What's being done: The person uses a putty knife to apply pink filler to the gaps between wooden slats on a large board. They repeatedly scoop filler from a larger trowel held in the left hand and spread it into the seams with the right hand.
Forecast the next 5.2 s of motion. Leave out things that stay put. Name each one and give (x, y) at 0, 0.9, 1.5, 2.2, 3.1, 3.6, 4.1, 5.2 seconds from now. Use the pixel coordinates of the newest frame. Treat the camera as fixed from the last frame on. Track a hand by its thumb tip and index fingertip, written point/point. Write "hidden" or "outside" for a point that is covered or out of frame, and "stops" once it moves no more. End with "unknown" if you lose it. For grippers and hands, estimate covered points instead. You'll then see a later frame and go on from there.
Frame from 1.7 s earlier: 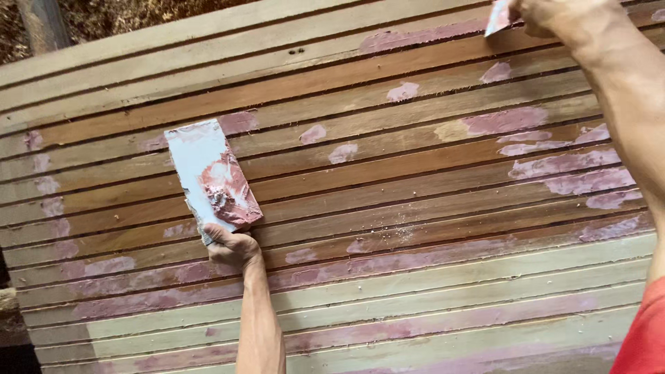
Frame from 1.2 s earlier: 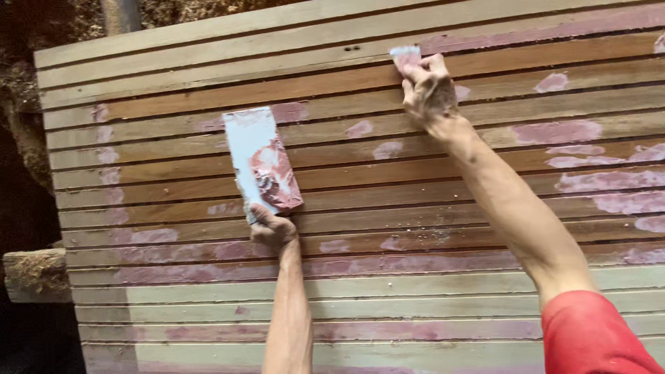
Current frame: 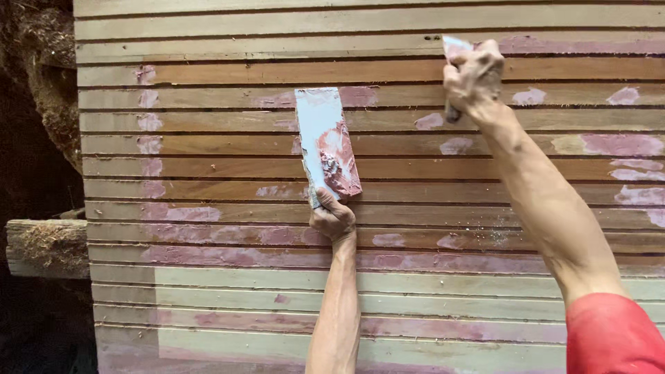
small putty knife: (455, 60) (525, 38) (442, 61) (500, 41) (468, 79) (379, 319) outside outside
flat rectangular trowel with pink filler: (326, 145) (323, 144) (326, 144) (325, 145) (321, 145) (346, 242) outside (247, 302)
left hand: (318, 189)/(320, 187) (324, 188)/(326, 188) (319, 189)/(323, 189) (321, 188)/(324, 188) (313, 191)/(311, 183) (306, 281)/(327, 270) outside (195, 349)/(224, 324)
right hand: (458, 78)/(450, 75) (564, 38)/(553, 36) (440, 80)/(437, 72) (535, 50)/(514, 45) (463, 71)/(454, 59) (381, 337)/(385, 322) outside outside

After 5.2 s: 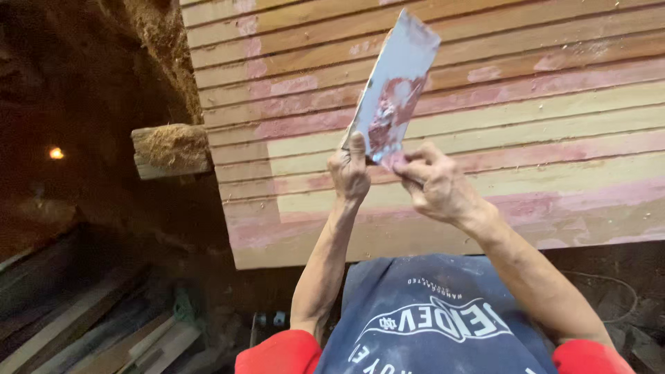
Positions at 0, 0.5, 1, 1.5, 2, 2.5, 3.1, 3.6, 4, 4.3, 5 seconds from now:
small putty knife: (399, 168) outside outside outside outside outside outside outside outside outside outside
flat rectangular trowel with pink filler: (395, 91) (296, 83) (297, 104) stops
left hand: (358, 135)/(368, 132) (277, 128)/(285, 124) (281, 138)/(290, 142) (281, 133)/(292, 140) (279, 134)/(294, 145) (281, 131)/(295, 141) (283, 134)/(297, 144) (282, 136)/(297, 149) (280, 134)/(294, 147) (280, 135)/(292, 147) (282, 133)/(293, 141)
right hand: (402, 180)/(392, 168) outside outside outside outside outside outside outside outside outside outside

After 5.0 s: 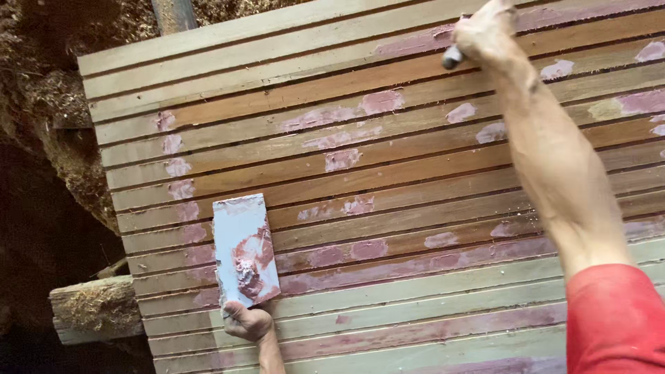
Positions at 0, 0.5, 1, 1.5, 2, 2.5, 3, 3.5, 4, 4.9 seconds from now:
small putty knife: (458, 46) (368, 62) (444, 45) (443, 54) (385, 69) (342, 77) (337, 59) (456, 34) (311, 81) (337, 80)
left hand: (225, 304)/(242, 296) (227, 303)/(238, 284) (231, 302)/(247, 290) (231, 302)/(244, 287) (229, 304)/(242, 286) (229, 305)/(242, 285) (231, 304)/(247, 290) (233, 301)/(250, 290) (235, 301)/(248, 286) (238, 297)/(256, 288)
right hand: (456, 31)/(454, 43) (372, 71)/(363, 61) (447, 62)/(440, 51) (452, 66)/(439, 59) (389, 83)/(381, 80) (343, 92)/(341, 88) (367, 60)/(343, 68) (473, 25)/(449, 27) (314, 93)/(311, 85) (349, 92)/(340, 88)

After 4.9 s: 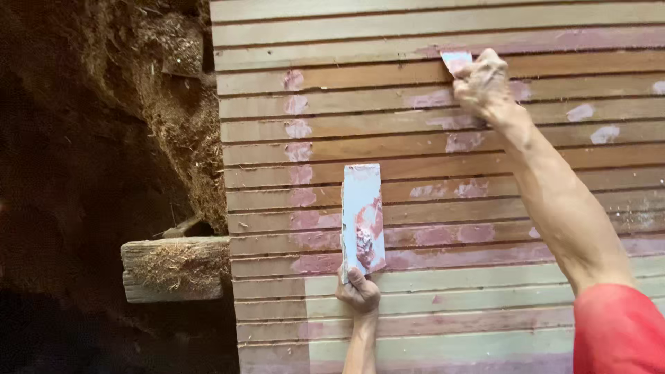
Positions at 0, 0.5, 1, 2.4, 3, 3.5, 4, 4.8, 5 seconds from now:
small putty knife: (460, 68) (427, 50) (542, 42) outside outside (435, 202) (407, 59) (413, 51) (438, 50)
flat rectangular trowel with pink filler: (363, 220) (363, 221) (356, 222) (451, 323) (416, 305) (232, 248) stops
left hand: (349, 265)/(356, 260) (350, 267)/(357, 261) (345, 271)/(349, 263) outside/(401, 349) (381, 373)/(386, 340) (201, 312)/(214, 286) (197, 309)/(213, 280) stops
right hand: (472, 81)/(461, 76) (459, 57)/(430, 58) (575, 45)/(549, 45) outside outside (431, 212)/(433, 191) (408, 78)/(405, 65) (436, 60)/(418, 60) (463, 64)/(444, 61)

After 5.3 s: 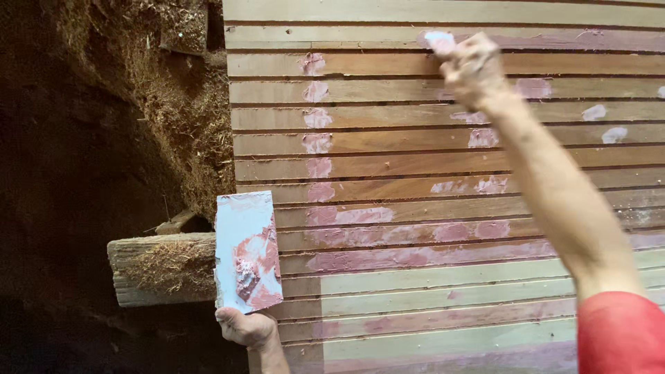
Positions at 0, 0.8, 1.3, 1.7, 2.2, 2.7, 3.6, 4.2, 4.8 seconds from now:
small putty knife: (444, 47) (412, 52) (376, 49) (405, 31) (470, 38) (356, 63) (471, 37) (347, 48) (325, 49)
left hand: (215, 311)/(224, 280) (219, 311)/(229, 280) (222, 311)/(231, 284) (219, 311)/(227, 279) (222, 311)/(226, 280) (226, 308)/(235, 281) (222, 310)/(229, 279) (226, 307)/(238, 283) (229, 308)/(241, 284)
right hand: (449, 67)/(446, 57) (419, 62)/(410, 54) (390, 55)/(388, 57) (436, 37)/(405, 35) (505, 57)/(480, 50) (355, 81)/(348, 71) (510, 42)/(477, 47) (348, 66)/(341, 52) (334, 65)/(326, 56)

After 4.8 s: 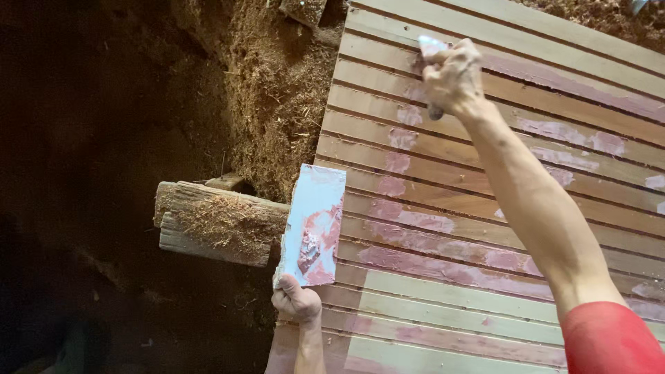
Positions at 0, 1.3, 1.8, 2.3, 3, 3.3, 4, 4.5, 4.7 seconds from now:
small putty knife: (433, 55) (534, 95) outside (384, 257) outside (386, 318) (403, 38) (408, 34) (403, 38)
flat rectangular trowel with pink filler: (313, 225) (307, 229) (454, 311) (321, 222) (299, 290) (225, 189) (241, 163) stops
left hand: (281, 276)/(291, 257) (276, 280)/(282, 254) (393, 351)/(408, 323) (283, 274)/(293, 257) (247, 348)/(258, 319) (166, 235)/(198, 215) (175, 188)/(206, 174) (180, 186)/(213, 179) (181, 185)/(213, 179)
right hand: (437, 72)/(431, 62) (556, 111)/(539, 103) outside (389, 270)/(388, 261) outside (385, 317)/(382, 290) (400, 61)/(402, 40) (407, 49)/(402, 43) (401, 52)/(394, 46)

